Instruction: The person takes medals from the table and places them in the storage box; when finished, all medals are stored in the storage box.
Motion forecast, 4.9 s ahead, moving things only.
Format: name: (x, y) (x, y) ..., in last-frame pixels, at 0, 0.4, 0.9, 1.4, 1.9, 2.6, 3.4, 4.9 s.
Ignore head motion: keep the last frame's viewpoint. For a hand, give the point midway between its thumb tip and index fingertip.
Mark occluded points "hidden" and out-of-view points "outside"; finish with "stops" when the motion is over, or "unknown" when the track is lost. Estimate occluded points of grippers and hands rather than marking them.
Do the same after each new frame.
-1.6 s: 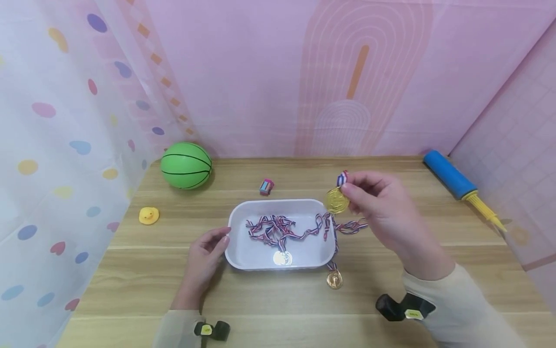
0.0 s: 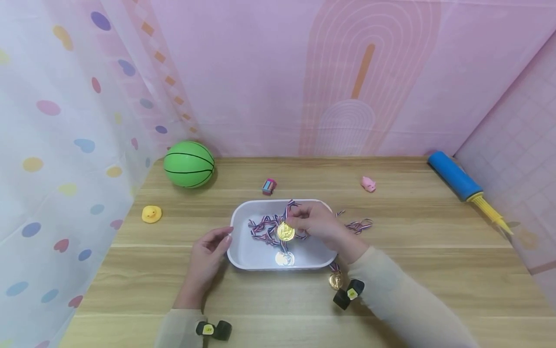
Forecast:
gold medal with striped ribbon: (286, 232) (283, 247) (283, 255) (284, 258) stops
bronze medal with striped ribbon: (335, 280) (335, 280) (335, 280) (335, 280) (335, 280) (335, 280) (335, 280) (359, 261)
right hand: (274, 221) (269, 234) (272, 241) (271, 247) (272, 248) (273, 249) (324, 248) (348, 251)

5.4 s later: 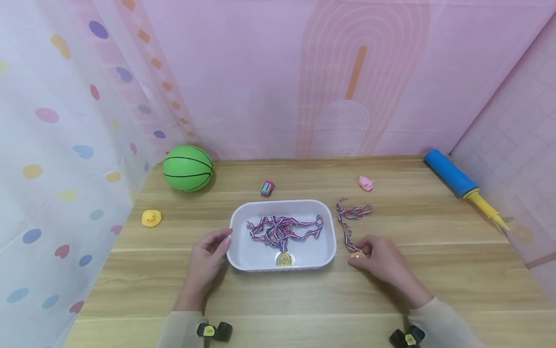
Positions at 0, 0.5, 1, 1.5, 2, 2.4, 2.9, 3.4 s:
bronze medal with striped ribbon: (357, 256) (362, 263) (358, 260) (365, 248) (368, 226) (373, 212) (380, 194) (364, 172)
right hand: (338, 253) (341, 253) (342, 248) (348, 233) (352, 212) (362, 200) (372, 180) (358, 157)

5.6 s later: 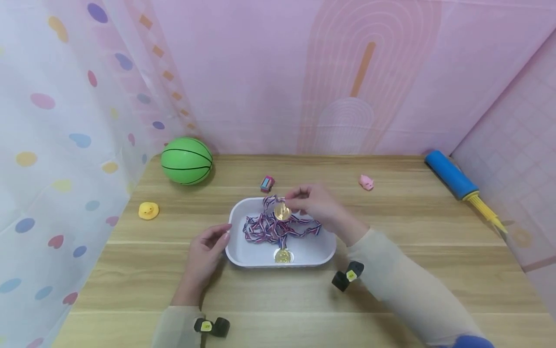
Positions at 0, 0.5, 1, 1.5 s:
bronze medal with striped ribbon: (282, 212) (283, 247) (283, 255) (283, 255)
right hand: (272, 202) (273, 236) (272, 245) (272, 245)

